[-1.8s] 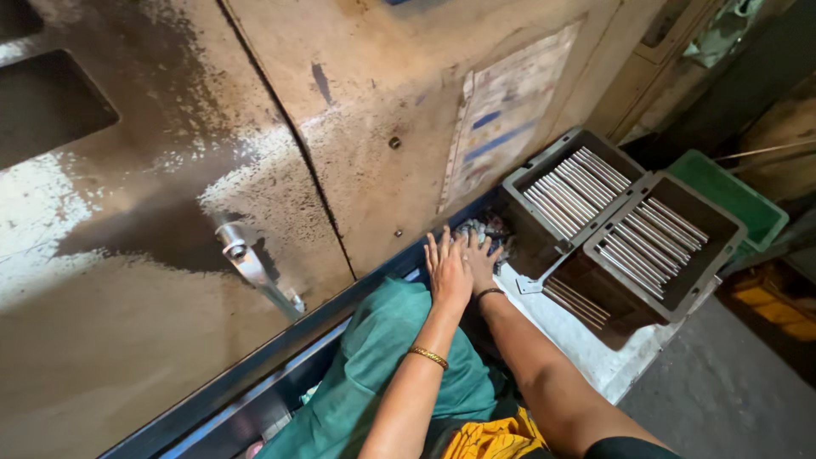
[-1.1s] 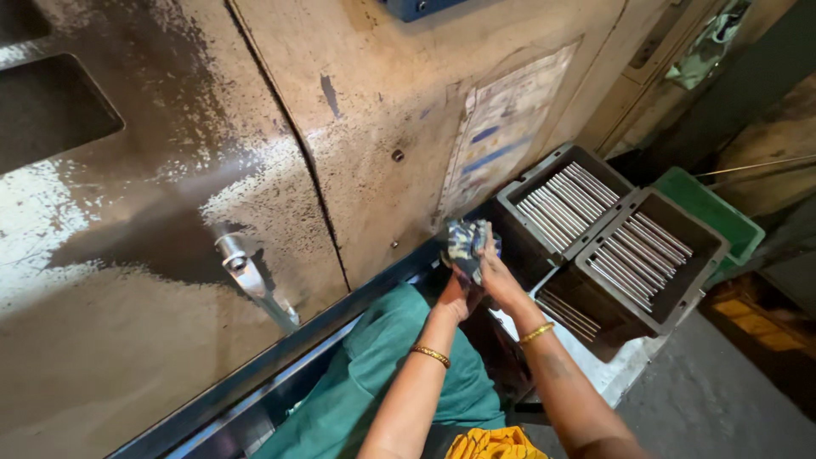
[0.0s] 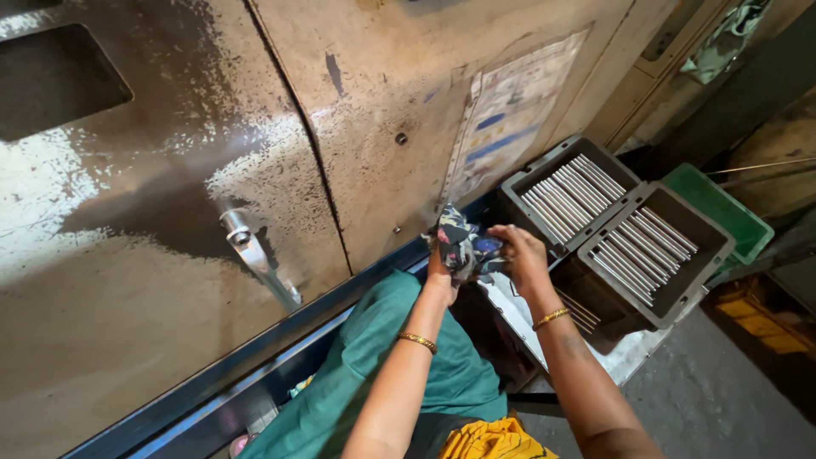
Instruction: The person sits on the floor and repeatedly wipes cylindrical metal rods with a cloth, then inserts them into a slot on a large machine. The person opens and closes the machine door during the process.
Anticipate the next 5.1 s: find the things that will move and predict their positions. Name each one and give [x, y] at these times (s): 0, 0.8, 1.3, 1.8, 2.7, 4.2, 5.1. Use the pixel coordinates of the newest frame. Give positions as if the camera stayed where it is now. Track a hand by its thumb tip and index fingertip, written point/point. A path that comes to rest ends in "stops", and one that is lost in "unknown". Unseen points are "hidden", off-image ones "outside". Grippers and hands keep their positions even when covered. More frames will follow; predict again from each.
dark patterned cloth rag: [462, 245] [482, 217] [487, 252] stops
shiny steel rod: hidden hidden hidden hidden hidden [531, 240] [429, 281]
left hand: [440, 234]/[460, 236] [480, 265]/[462, 236] [497, 300]/[517, 271] [512, 318]/[541, 297] [507, 318]/[532, 298] [499, 301]/[502, 274] [435, 386]/[438, 371]
right hand: [507, 232]/[492, 234] [476, 241]/[479, 223] [497, 265]/[505, 234] [518, 315]/[534, 286] [544, 310]/[540, 287] [558, 209]/[560, 186] [441, 238]/[434, 202]

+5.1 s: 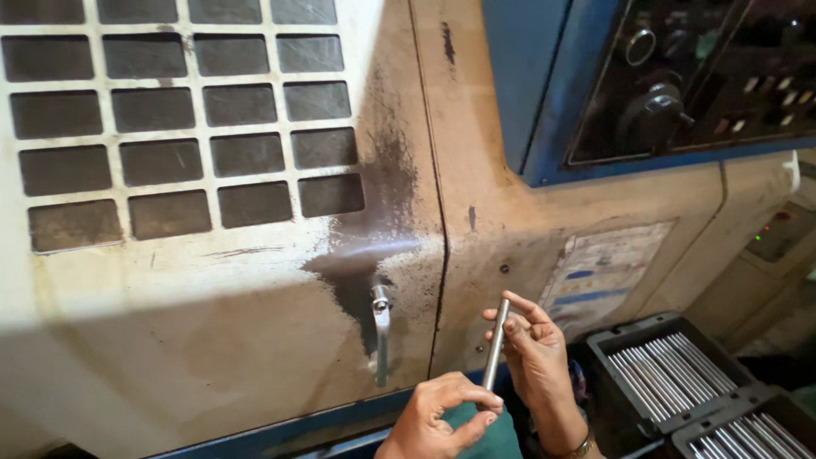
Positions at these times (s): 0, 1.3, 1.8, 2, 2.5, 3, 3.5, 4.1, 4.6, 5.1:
shiny steel rod: [496, 346] [479, 309] [415, 312] [415, 317] [409, 310] [408, 302] [408, 309] [408, 310] stops
left hand: [490, 417]/[494, 403] [434, 355]/[443, 342] [402, 306]/[393, 273] [404, 312]/[397, 280] [406, 315]/[400, 284] stops
right hand: [509, 322]/[507, 296] [453, 294]/[454, 246] [391, 295]/[397, 259] [397, 298]/[395, 267] [399, 301]/[395, 273] [401, 302]/[399, 275] stops

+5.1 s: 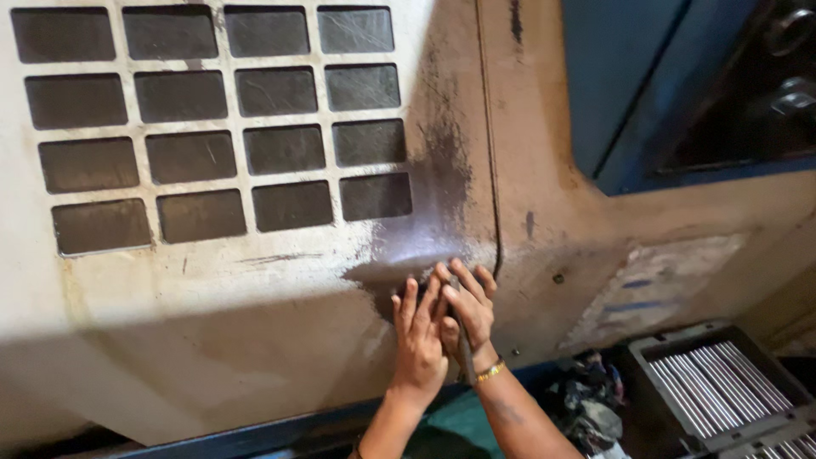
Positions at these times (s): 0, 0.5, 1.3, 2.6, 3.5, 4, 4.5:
shiny steel rod: [462, 330] [472, 341] [485, 334] [455, 326] [475, 326] [480, 323] [463, 339]
left hand: [449, 321]/[446, 290] [444, 315]/[447, 282] [442, 311]/[451, 279] [427, 312]/[431, 281] [474, 389]/[446, 318] [474, 380]/[445, 321] [448, 401]/[444, 330]
right hand: [448, 319]/[447, 288] [451, 322]/[447, 288] [453, 330]/[448, 299] [432, 314]/[425, 306] [455, 302]/[470, 277] [460, 297]/[483, 276] [475, 370]/[445, 316]

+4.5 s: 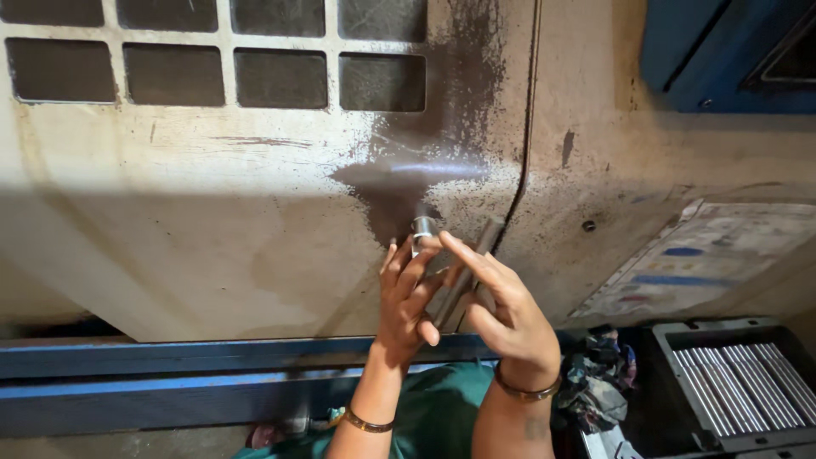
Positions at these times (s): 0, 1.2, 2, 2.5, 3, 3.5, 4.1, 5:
shiny steel rod: [465, 275] [500, 263] [470, 272] [462, 259] [485, 261] [494, 259] [500, 261] [507, 263]
left hand: [438, 337]/[448, 269] [427, 288]/[447, 274] [430, 289]/[436, 282] [432, 290]/[441, 283] [430, 292]/[443, 284] stops
right hand: [473, 309]/[447, 241] [451, 255]/[481, 226] [424, 255]/[459, 239] [419, 244]/[449, 229] [448, 238]/[473, 227] [461, 232]/[483, 224] [465, 233]/[486, 226] [473, 231]/[492, 225]

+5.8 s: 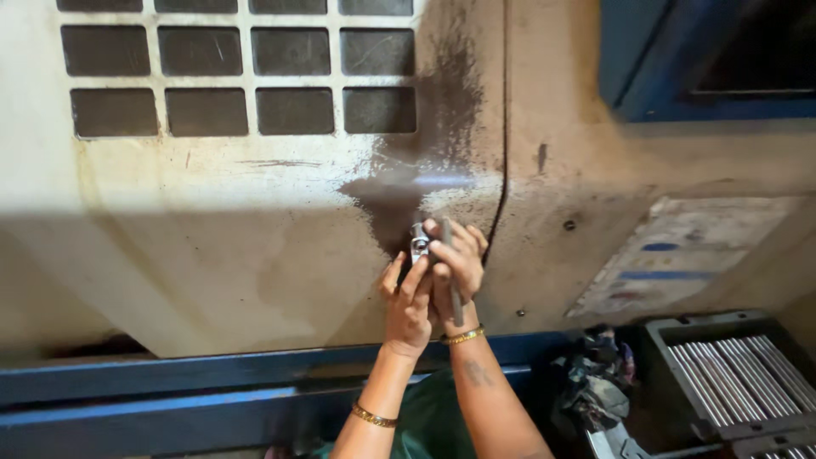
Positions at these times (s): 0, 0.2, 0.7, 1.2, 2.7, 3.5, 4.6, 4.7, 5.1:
shiny steel rod: [453, 272] [448, 279] [445, 288] [445, 284] [493, 179] [505, 184] [508, 192] stops
beige sliding machine door with grid window: [254, 161] [254, 161] [254, 161] [254, 161] [248, 164] [229, 164] stops
left hand: [434, 289]/[436, 270] [433, 287]/[431, 266] [423, 294]/[424, 260] [424, 293]/[423, 259] [423, 255]/[446, 220] [396, 254]/[417, 221] stops
right hand: [437, 270]/[433, 248] [436, 275]/[429, 254] [430, 279]/[426, 255] [428, 276]/[426, 252] [468, 169]/[466, 141] [477, 170]/[480, 144] [481, 175]/[482, 156] stops

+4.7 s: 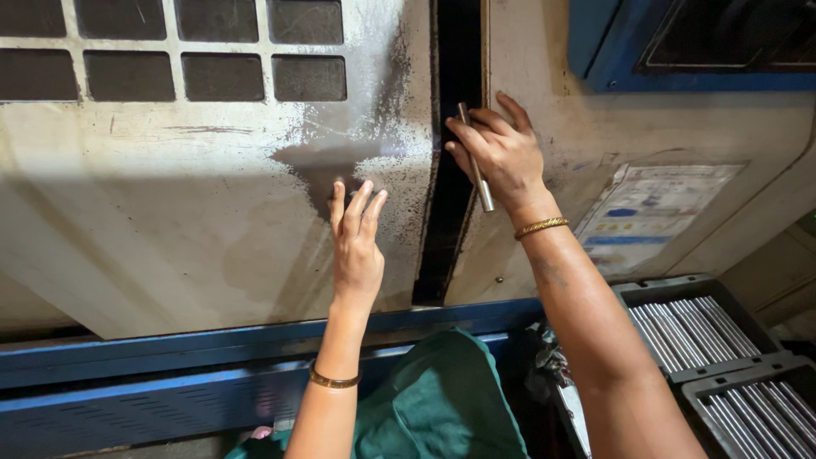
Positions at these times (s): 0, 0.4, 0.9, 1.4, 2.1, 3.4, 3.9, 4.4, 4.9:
shiny steel rod: [476, 157] [477, 157] [487, 157] [505, 163] [512, 168] [384, 139] [312, 146] [326, 136] [301, 132]
beige sliding machine door with grid window: [181, 128] [182, 128] [173, 125] [86, 129] outside outside outside stops
shiny steel rod: hidden hidden hidden hidden [295, 122] [295, 122] [290, 124] [327, 126] [290, 140]
left hand: [362, 226]/[384, 193] [364, 227]/[385, 195] [357, 224]/[374, 198] [290, 231]/[304, 204] [189, 253]/[196, 211] [172, 256]/[183, 221] [176, 257]/[189, 224] [177, 260]/[191, 229] [178, 261]/[193, 231]
right hand: [449, 141]/[450, 121] [450, 140]/[450, 123] [463, 139]/[459, 119] [481, 144]/[481, 126] [488, 149]/[488, 133] [357, 130]/[343, 124] [303, 131]/[298, 123] [361, 114]/[330, 114] [302, 111]/[287, 138]

